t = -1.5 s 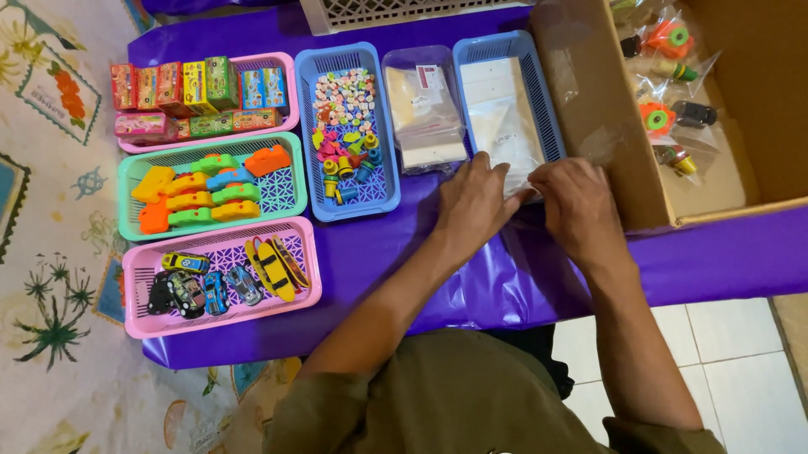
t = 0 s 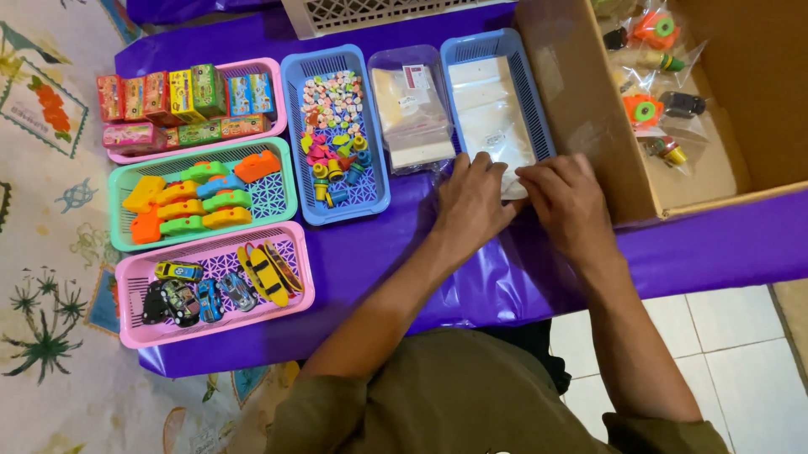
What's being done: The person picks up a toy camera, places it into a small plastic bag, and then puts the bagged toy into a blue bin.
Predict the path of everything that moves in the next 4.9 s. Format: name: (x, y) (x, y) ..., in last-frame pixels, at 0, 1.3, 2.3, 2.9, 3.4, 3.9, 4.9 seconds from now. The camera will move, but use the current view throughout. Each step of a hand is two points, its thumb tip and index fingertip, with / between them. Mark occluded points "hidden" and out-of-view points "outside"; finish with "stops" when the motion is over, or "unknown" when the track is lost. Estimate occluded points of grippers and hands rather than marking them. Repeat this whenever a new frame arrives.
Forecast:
clear plastic bag with white header: hidden hidden hidden hidden (507, 166) (522, 175) (585, 169)
stack of clear plastic bags: (490, 126) (504, 146) (491, 131) (490, 127) (490, 121) (491, 121) (497, 120)
left hand: (511, 207)/(502, 170) (484, 92)/(478, 71) (499, 196)/(504, 150) (499, 186)/(502, 151) (496, 173)/(505, 148) (491, 176)/(502, 145) (512, 186)/(520, 158)
right hand: (522, 179)/(522, 174) (555, 192)/(552, 200) (523, 173)/(523, 170) (520, 168)/(521, 165) (521, 178)/(523, 178) (558, 198)/(556, 192) (654, 192)/(671, 198)

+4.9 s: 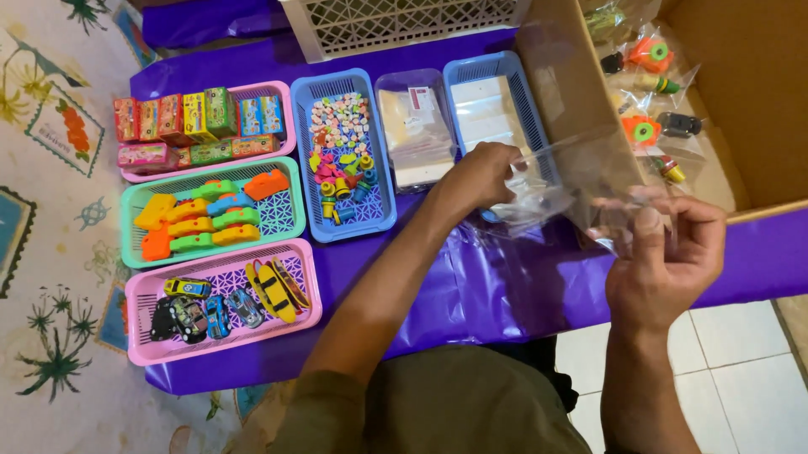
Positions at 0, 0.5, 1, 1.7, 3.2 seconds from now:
clear plastic bag with white header: (583, 187) (497, 157) (426, 267) (402, 286) (401, 272)
left hand: (512, 202)/(520, 174) (436, 156)/(491, 158) (364, 266)/(363, 230) (371, 282)/(339, 233) (407, 310)/(392, 265)
right hand: (651, 209)/(667, 214) (574, 227)/(581, 218) (474, 277)/(482, 241) (458, 287)/(469, 254) (514, 222)/(500, 214)

